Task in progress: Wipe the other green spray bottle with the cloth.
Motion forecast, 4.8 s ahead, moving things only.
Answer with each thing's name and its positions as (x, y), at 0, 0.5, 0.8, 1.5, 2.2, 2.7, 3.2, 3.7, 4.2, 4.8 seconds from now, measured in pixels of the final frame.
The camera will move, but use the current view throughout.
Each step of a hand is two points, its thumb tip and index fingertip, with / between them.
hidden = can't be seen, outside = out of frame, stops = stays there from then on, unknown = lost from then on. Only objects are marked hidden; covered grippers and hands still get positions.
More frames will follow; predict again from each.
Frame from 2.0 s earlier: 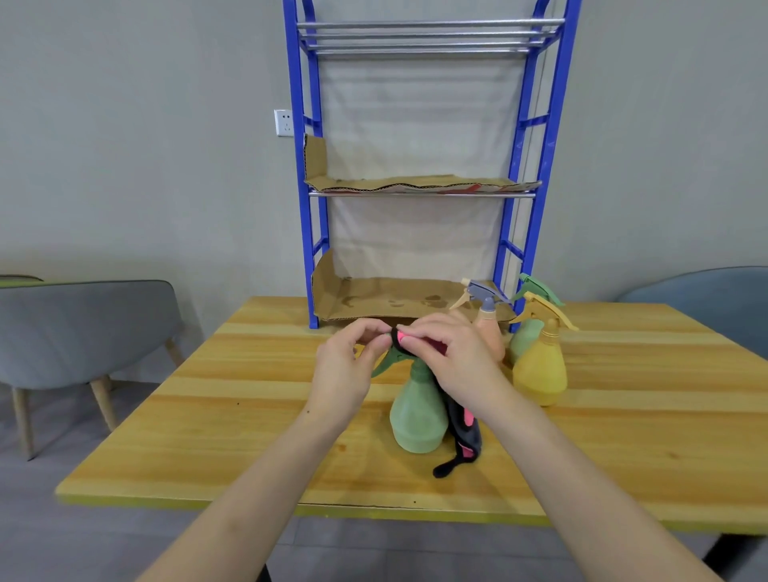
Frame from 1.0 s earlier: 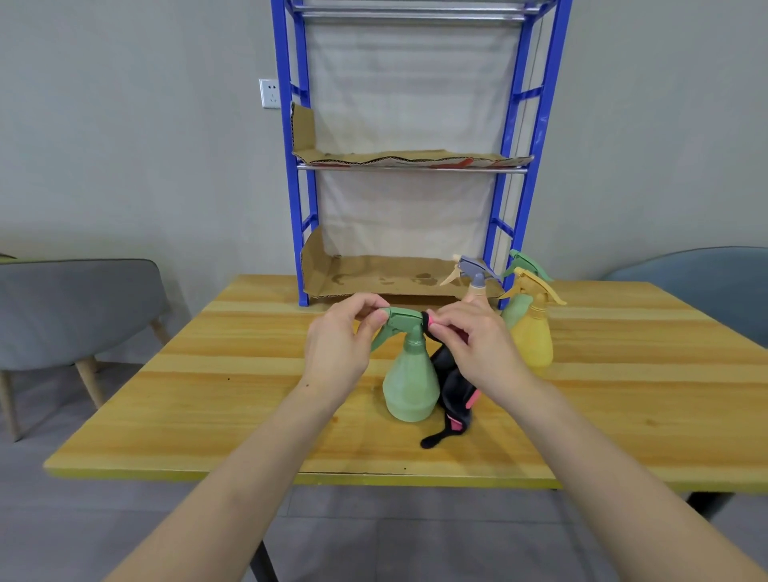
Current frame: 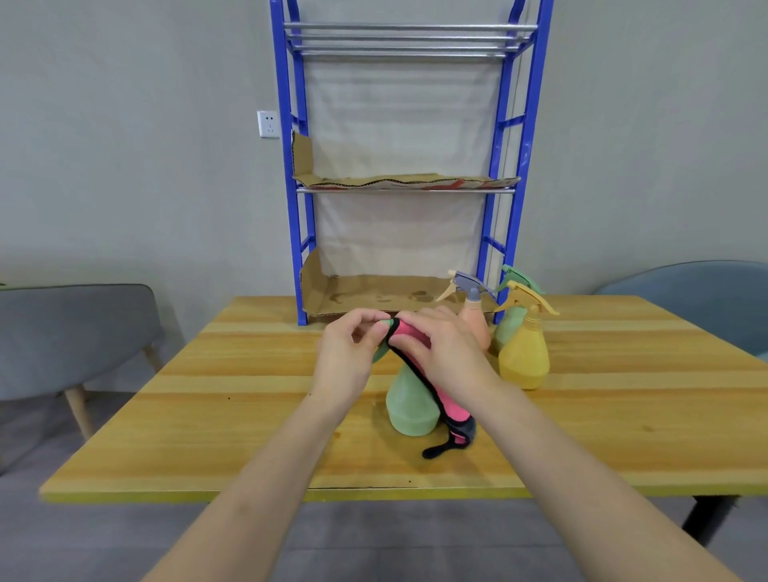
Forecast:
pink and black cloth: (445, 397) (450, 397) (454, 403) (454, 391) (453, 400) (452, 411) (453, 394) stops
left hand: (382, 323)/(390, 319) (381, 324)/(390, 321) (379, 322)/(390, 321) (381, 322)/(390, 320) (382, 323)/(391, 322) (380, 324)/(388, 321) (381, 321)/(391, 320) (382, 319)/(393, 318) (382, 320)/(392, 319) (395, 311)/(384, 301)
right hand: (391, 334)/(394, 330) (403, 336)/(404, 331) (404, 337)/(398, 323) (422, 333)/(401, 326) (413, 341)/(414, 325) (404, 344)/(411, 324) (424, 348)/(418, 332) (428, 339)/(427, 344) (456, 357)/(450, 352) (450, 347)/(447, 377)

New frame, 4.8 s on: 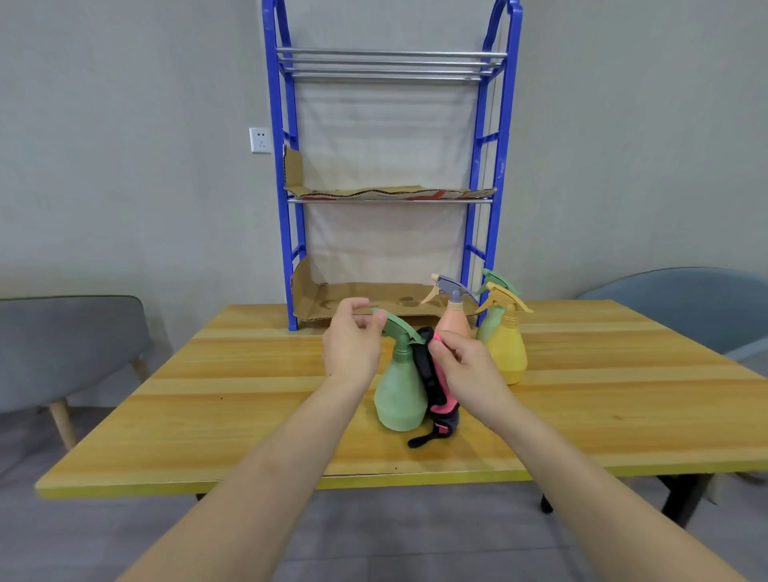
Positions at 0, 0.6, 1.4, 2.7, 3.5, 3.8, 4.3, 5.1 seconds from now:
pink and black cloth: (436, 386) (442, 378) (405, 357) (413, 373) (427, 393) (403, 362) (404, 360) (410, 371)
left hand: (381, 308)/(371, 299) (391, 325)/(400, 313) (390, 326)/(405, 317) (393, 326)/(408, 318) (393, 327)/(407, 317) (392, 329)/(407, 317) (396, 326)/(412, 315) (393, 328)/(412, 322)
right hand: (432, 340)/(429, 365) (445, 325)/(442, 321) (408, 342)/(405, 331) (409, 350)/(404, 346) (408, 339)/(403, 346) (402, 346)/(405, 353) stops

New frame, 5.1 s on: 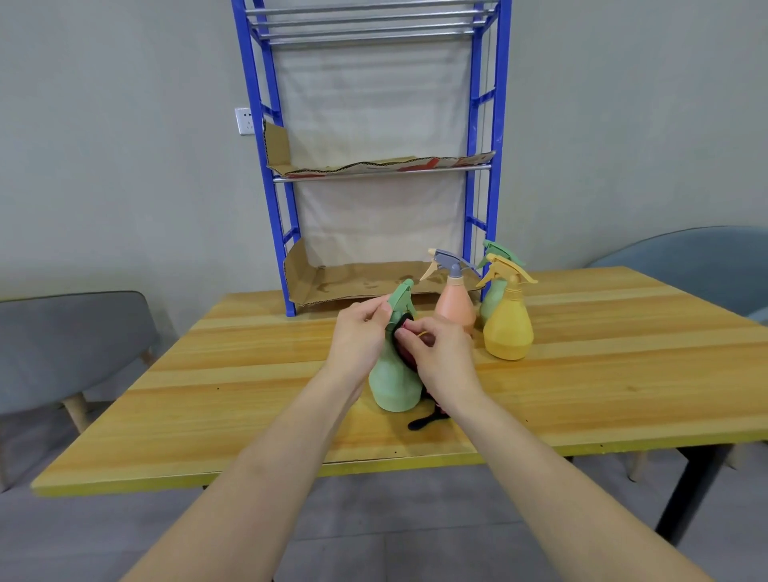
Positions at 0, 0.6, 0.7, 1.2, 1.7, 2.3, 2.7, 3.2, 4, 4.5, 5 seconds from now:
pink and black cloth: (407, 352) (441, 363) (438, 362) (436, 373) (431, 375) (425, 376) (429, 382) (405, 373) (393, 376) (411, 398) (410, 397)
left hand: (386, 307)/(406, 300) (385, 298)/(396, 296) (392, 296)/(401, 292) (386, 291)/(400, 289) (386, 292)/(400, 288) (382, 294)/(392, 286) (382, 294)/(392, 291) (350, 299)/(363, 299) (388, 327)/(382, 328) (385, 328)/(383, 328) (383, 328)/(384, 337)
right hand: (399, 329)/(398, 331) (454, 304)/(450, 295) (444, 306)/(442, 296) (428, 321)/(418, 332) (425, 317)/(419, 326) (419, 312)/(429, 317) (432, 348)/(434, 355) (406, 371)/(394, 363) (386, 348)/(389, 333) (399, 382)/(410, 355) (396, 386)/(408, 356)

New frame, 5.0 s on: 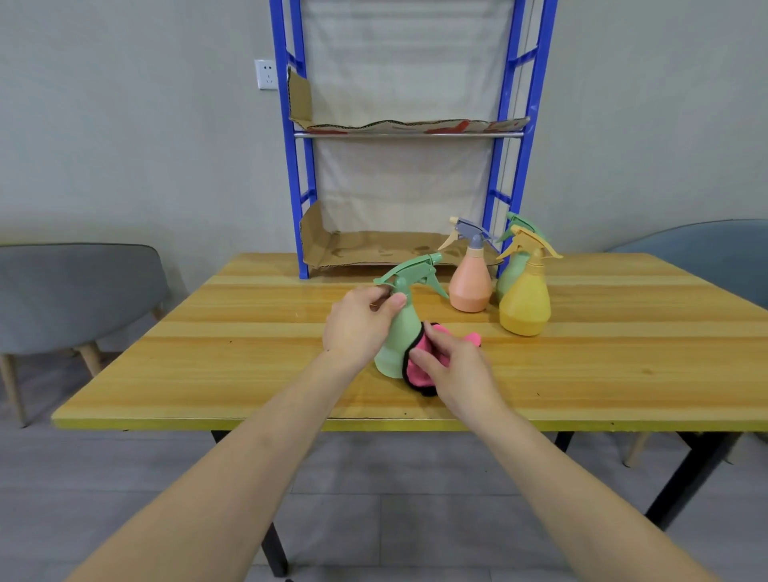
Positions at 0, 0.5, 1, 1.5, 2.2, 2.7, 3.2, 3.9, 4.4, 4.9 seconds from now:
left hand: (401, 291)/(400, 301) (401, 293)/(396, 300) (403, 294)/(398, 296) (411, 300)/(398, 294) (405, 303)/(400, 296) (412, 314)/(400, 302) (394, 315)/(391, 299) (395, 322)/(395, 307) (391, 323)/(386, 296) (387, 325)/(385, 301)
right hand: (409, 351)/(423, 323) (409, 347)/(423, 319) (403, 337)/(418, 311) (417, 350)/(427, 317) (413, 345)/(426, 305) (423, 329)/(416, 344) (421, 319)/(429, 352) (416, 341)/(410, 311) (419, 336)/(423, 356) (413, 347)/(407, 316)

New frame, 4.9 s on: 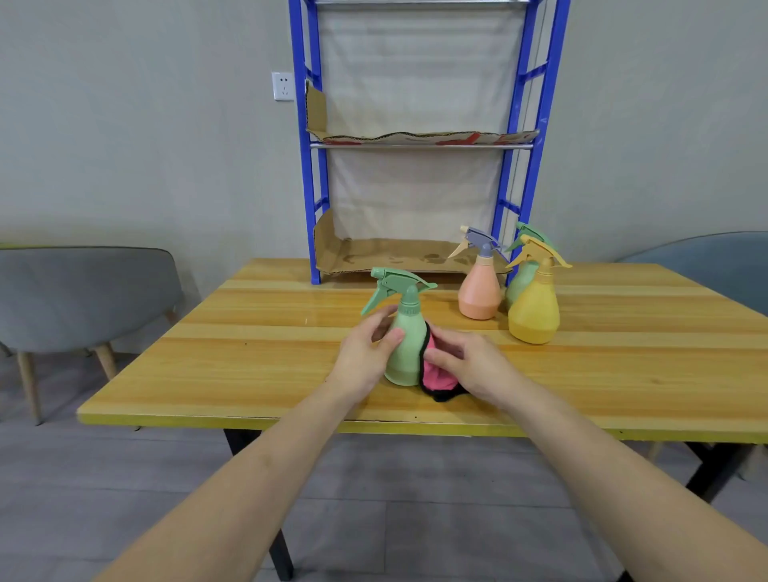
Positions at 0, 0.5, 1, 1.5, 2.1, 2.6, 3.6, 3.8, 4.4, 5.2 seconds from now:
green spray bottle: (408, 337) (409, 335) (411, 332) (408, 332) (410, 330) (413, 337) (414, 337) (413, 338) (411, 342) (412, 286)
pink and black cloth: (438, 370) (434, 365) (431, 354) (426, 349) (427, 345) (433, 363) (434, 362) (438, 370) (433, 363) (432, 310)
left hand: (399, 330)/(397, 306) (407, 330)/(403, 310) (411, 329)/(404, 308) (405, 330)/(404, 309) (409, 324)/(407, 303) (416, 323)/(411, 308) (416, 313)/(409, 303) (418, 314)/(405, 299) (421, 313)/(402, 307) (401, 259)/(409, 262)
right hand: (424, 352)/(418, 321) (420, 343)/(417, 314) (420, 336)/(420, 300) (416, 339)/(422, 295) (417, 338)/(422, 298) (422, 356)/(432, 311) (424, 344)/(427, 340) (422, 369)/(432, 326) (426, 348)/(427, 349) (426, 313)/(428, 275)

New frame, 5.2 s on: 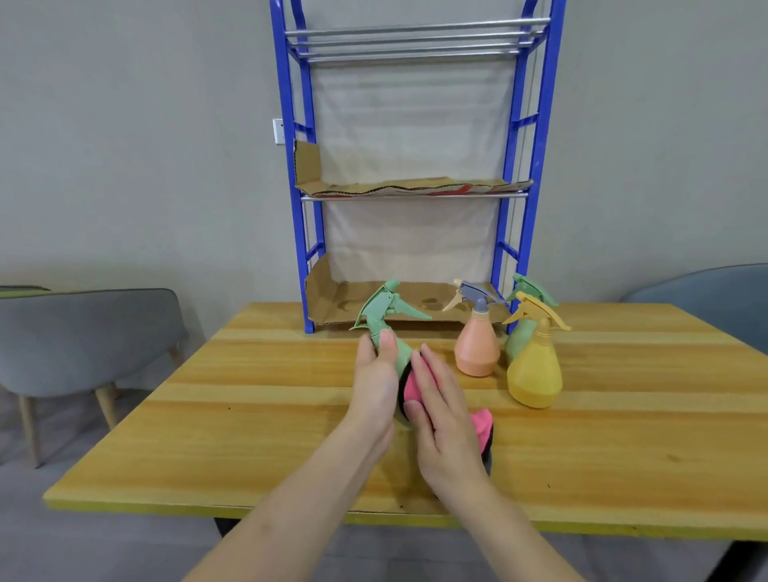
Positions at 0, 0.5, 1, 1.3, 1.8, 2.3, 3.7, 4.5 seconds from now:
green spray bottle: (397, 358) (404, 350) (415, 352) (415, 350) (423, 349) (420, 356) (432, 350) (431, 350)
pink and black cloth: (416, 390) (423, 387) (438, 396) (434, 380) (437, 371) (435, 433) (446, 437) (476, 417)
left hand: (385, 330)/(395, 330) (382, 322)/(400, 326) (393, 304)/(396, 315) (406, 307)/(397, 306) (420, 308)/(420, 300) (403, 307)/(400, 306) (403, 314)/(420, 312) (428, 324)/(419, 308)
right hand: (411, 394)/(412, 351) (413, 398)/(427, 349) (437, 366)/(440, 343) (427, 389)/(438, 347) (426, 380)/(439, 336) (451, 366)/(442, 351) (463, 358)/(461, 340) (505, 354)/(511, 345)

